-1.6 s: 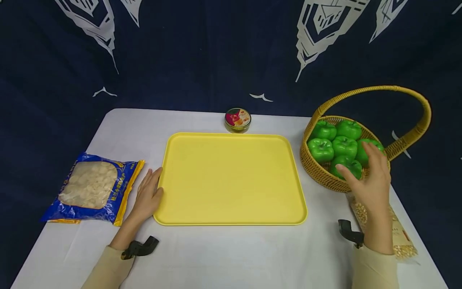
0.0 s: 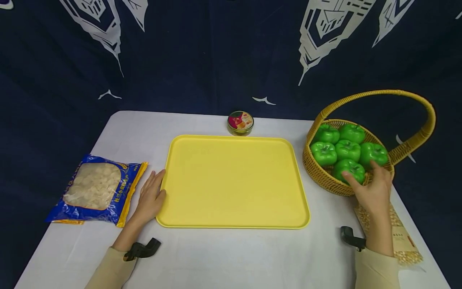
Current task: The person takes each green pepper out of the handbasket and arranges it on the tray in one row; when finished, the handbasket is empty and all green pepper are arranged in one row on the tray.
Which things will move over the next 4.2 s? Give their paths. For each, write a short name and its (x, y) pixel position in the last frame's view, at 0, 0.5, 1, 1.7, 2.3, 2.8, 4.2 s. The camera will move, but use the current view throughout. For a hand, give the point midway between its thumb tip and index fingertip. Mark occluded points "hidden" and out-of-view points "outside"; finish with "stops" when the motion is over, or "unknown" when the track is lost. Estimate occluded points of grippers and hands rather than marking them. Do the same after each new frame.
green bell pepper: (349, 171) (349, 171) (349, 170) (369, 167) (303, 148) (225, 144) (172, 160)
right hand: (365, 166) (358, 166) (360, 166) (378, 163) (311, 143) (229, 139) (178, 159)

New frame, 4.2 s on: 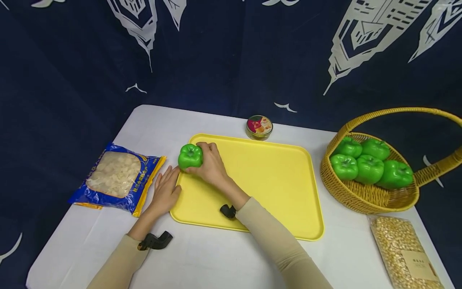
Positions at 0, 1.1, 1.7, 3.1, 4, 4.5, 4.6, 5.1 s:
green bell pepper: (344, 167) (344, 167) (344, 167) (344, 167) (344, 167) (344, 165) (345, 165) (361, 163)
right hand: (197, 157) (243, 159) (344, 158) (361, 162) (354, 165) (355, 166) (355, 166) (374, 162)

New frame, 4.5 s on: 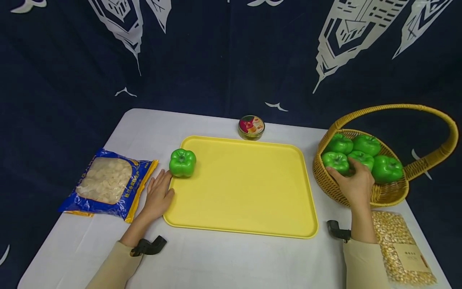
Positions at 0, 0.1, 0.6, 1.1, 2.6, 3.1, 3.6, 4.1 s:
green bell pepper: (335, 162) (336, 162) (350, 160) (340, 155) (211, 162) (208, 163) stops
right hand: (346, 163) (346, 163) (364, 158) (354, 153) (217, 158) (218, 163) (218, 164) (221, 165)

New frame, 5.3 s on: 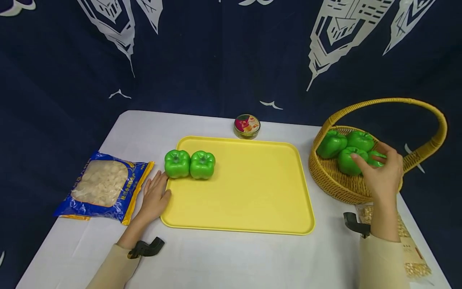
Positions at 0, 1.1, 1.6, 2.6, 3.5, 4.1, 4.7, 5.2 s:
green bell pepper: (352, 161) (352, 161) (352, 161) (351, 161) (364, 161) (345, 154) (277, 156) (238, 163)
right hand: (371, 148) (369, 153) (365, 155) (363, 157) (378, 158) (359, 153) (288, 154) (248, 161)

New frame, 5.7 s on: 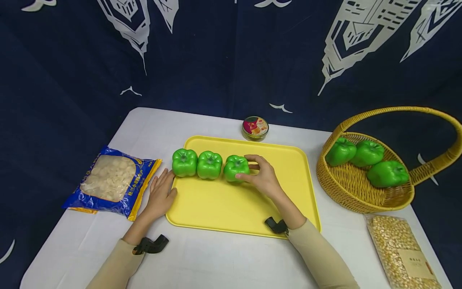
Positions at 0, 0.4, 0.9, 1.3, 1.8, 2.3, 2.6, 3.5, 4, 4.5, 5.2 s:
right hand: (246, 166) (243, 165) (252, 164) (286, 163) (379, 160) (417, 167) (411, 166) (406, 170) (402, 171) stops

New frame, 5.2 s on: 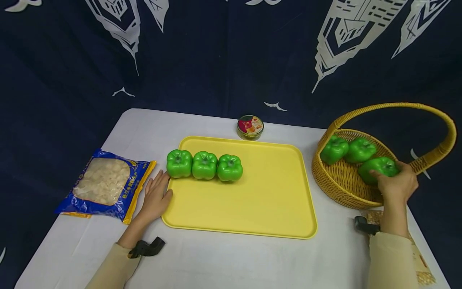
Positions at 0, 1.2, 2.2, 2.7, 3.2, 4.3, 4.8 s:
green bell pepper: (379, 170) (380, 164) (278, 164) (259, 169) (254, 168) stops
right hand: (392, 167) (395, 163) (287, 162) (266, 166) (261, 167) (313, 161) (383, 146)

